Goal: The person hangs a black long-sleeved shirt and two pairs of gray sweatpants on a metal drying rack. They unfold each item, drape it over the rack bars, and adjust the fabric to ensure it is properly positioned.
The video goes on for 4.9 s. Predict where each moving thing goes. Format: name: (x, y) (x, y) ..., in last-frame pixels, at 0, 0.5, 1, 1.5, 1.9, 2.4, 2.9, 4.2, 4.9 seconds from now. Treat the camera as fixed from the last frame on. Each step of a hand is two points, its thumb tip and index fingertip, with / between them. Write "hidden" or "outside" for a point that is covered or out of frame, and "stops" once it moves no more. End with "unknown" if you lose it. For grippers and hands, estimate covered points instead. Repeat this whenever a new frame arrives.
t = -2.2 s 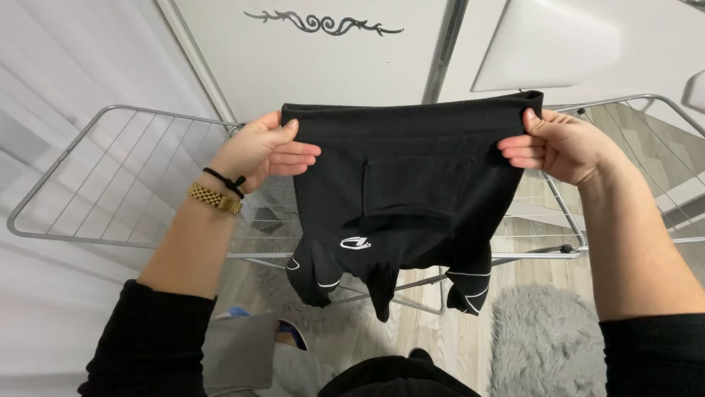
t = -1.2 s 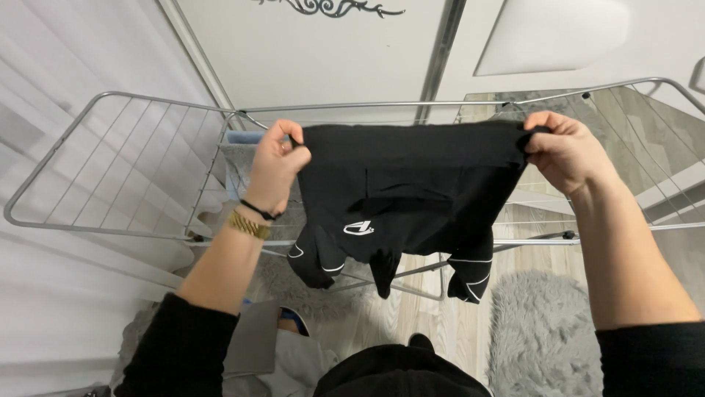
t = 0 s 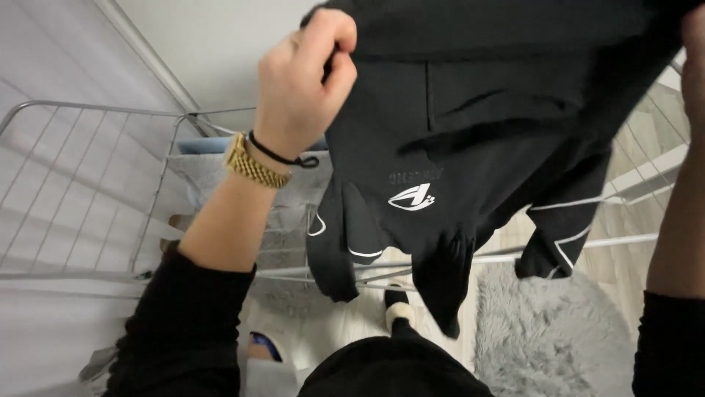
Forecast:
black hoodie with white logo: (468, 132) (438, 102) (423, 146) (421, 161) (420, 167) (421, 167) (421, 174) (424, 167) (426, 131)
left hand: (331, 53)/(346, 56) (357, 40)/(363, 33) (356, 98)/(357, 90) (360, 114)/(356, 111) (364, 118)/(356, 119) (364, 118)/(357, 123) (364, 127)/(358, 131) (382, 200)/(353, 179) (361, 147)/(348, 124)
right hand: (691, 5)/(687, 11) (533, 24)/(523, 14) (469, 92)/(459, 83) (459, 110)/(451, 103) (459, 113)/(451, 110) (452, 112)/(451, 111) (448, 117)/(450, 116) (474, 169)/(490, 153) (498, 116)/(504, 103)

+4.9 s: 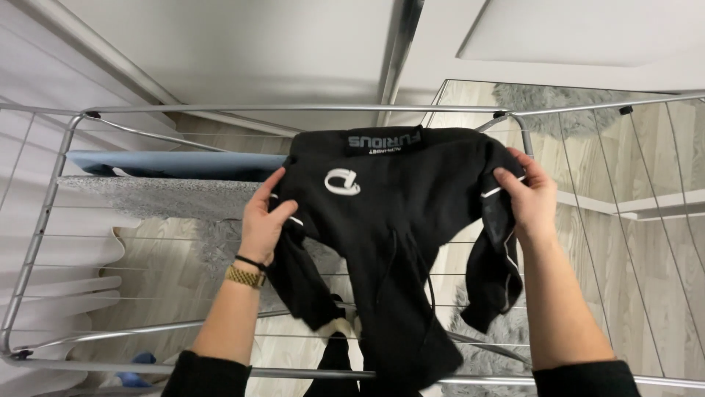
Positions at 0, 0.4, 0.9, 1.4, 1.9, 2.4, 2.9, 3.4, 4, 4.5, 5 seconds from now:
black hoodie with white logo: (391, 187) (386, 172) (386, 165) (376, 151) (369, 152) (351, 156) (349, 156) (347, 160) (351, 161) (349, 162) (345, 163)
left hand: (297, 206)/(282, 169) (290, 185)/(275, 153) (292, 175)/(280, 145) (287, 152)/(276, 126) (290, 144)/(279, 124) (268, 140)/(256, 128) (292, 187)/(285, 172) (333, 244)/(308, 229) (336, 248)/(316, 238) (335, 251)/(317, 242) (329, 255)/(322, 250)
right hand: (496, 171)/(509, 150) (492, 155)/(503, 138) (482, 152)/(492, 137) (473, 129)/(483, 116) (462, 128)/(472, 118) (457, 129)/(466, 122) (485, 158)/(491, 157) (470, 209)/(486, 199) (482, 193)/(518, 194) (492, 193)/(490, 191) (466, 157)/(477, 146)

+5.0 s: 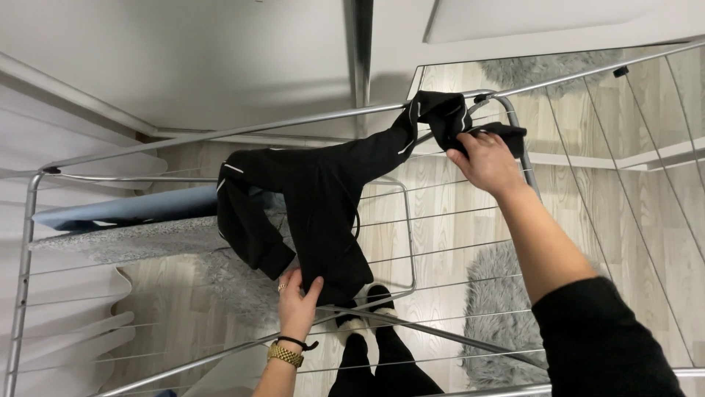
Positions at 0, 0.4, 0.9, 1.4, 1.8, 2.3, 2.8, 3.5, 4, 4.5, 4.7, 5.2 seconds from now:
black hoodie with white logo: (322, 179) (325, 176) (324, 176) (322, 175) (312, 182) (317, 178) (329, 171) (330, 167) (327, 162) (315, 155) (316, 155) (320, 153)
left hand: (320, 279)/(312, 274) (321, 279)/(312, 275) (321, 281)/(313, 276) (313, 281)/(309, 274) (281, 292)/(273, 259) (284, 288)/(281, 258) (302, 268)/(291, 244) (300, 240)/(306, 215) (269, 196)/(283, 180) (276, 160)/(268, 139) (278, 156)/(273, 132) (304, 176)/(300, 156)
right hand: (449, 152)/(459, 137) (439, 136)/(451, 143) (434, 149)/(448, 153) (414, 110)/(406, 112) (425, 144)/(410, 145) (433, 156)/(416, 162) (446, 158)/(437, 159) (433, 156)/(435, 160) (422, 152)/(408, 150) (354, 172)/(334, 149) (336, 178)/(320, 165) (330, 167)/(332, 162)

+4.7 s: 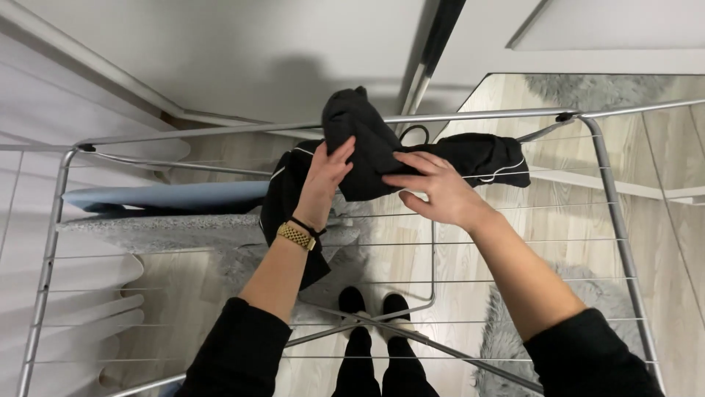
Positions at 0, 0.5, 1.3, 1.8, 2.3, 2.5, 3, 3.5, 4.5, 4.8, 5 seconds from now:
black hoodie with white logo: (380, 163) (379, 159) (381, 164) (379, 156) (378, 165) (372, 162) (379, 162) (370, 162) (378, 163) (388, 164) (395, 162)
left hand: (345, 163)/(339, 135) (366, 186)/(362, 162) (365, 202)/(354, 172) (361, 204)/(356, 178) (356, 205)/(361, 187) (334, 200)/(341, 186) (302, 232)/(264, 216) (223, 193)/(229, 176) (254, 177)/(247, 166) (292, 159)/(292, 151) (313, 144)/(306, 149)
right hand: (402, 192)/(387, 177) (388, 176)/(388, 170) (400, 181)/(410, 187) (366, 166)/(360, 167) (371, 179)/(394, 200) (373, 179)/(392, 197) (317, 163)/(305, 157) (284, 176)/(278, 168) (301, 183)/(308, 181) (410, 147)/(415, 144) (470, 142)/(481, 145)

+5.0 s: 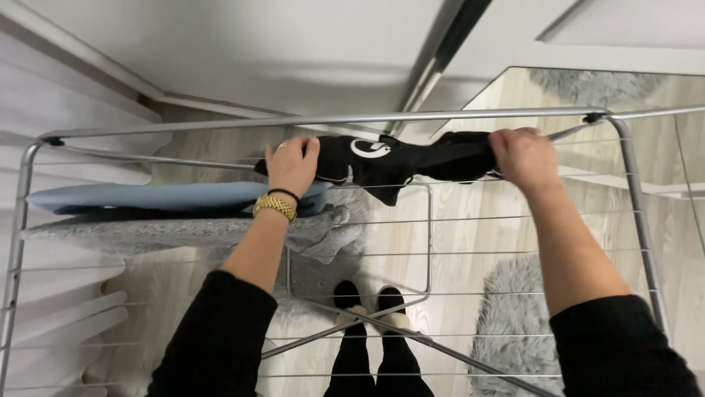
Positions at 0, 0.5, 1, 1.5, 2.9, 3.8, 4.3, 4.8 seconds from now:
black hoodie with white logo: (408, 160) (432, 164) (454, 145) (459, 159) (444, 160) (349, 154) (250, 155) (189, 157)
left hand: (320, 139)/(309, 144) (333, 137)/(313, 151) (331, 143)/(328, 137) (347, 161)/(338, 166) (354, 171)/(346, 141) (255, 169)/(253, 150) (164, 172)/(162, 159) (110, 172)/(109, 164)
right hand: (489, 139)/(499, 143) (505, 133)/(519, 141) (580, 132)/(583, 128) (571, 149)/(574, 147) (544, 158)/(547, 135) (437, 157)/(442, 141) (335, 159)/(347, 147) (265, 160)/(285, 149)

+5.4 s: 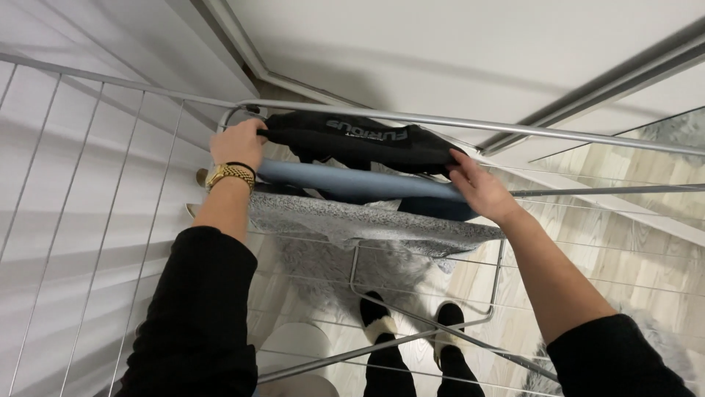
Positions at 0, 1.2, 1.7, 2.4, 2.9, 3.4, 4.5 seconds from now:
black hoodie with white logo: (358, 141) (382, 156) stops
left hand: (261, 136)/(264, 129) (302, 239)/(283, 215) (347, 353)/(327, 329) outside outside outside outside
right hand: (453, 172)/(454, 150) (494, 233)/(493, 198) (539, 340)/(527, 311) outside outside outside outside

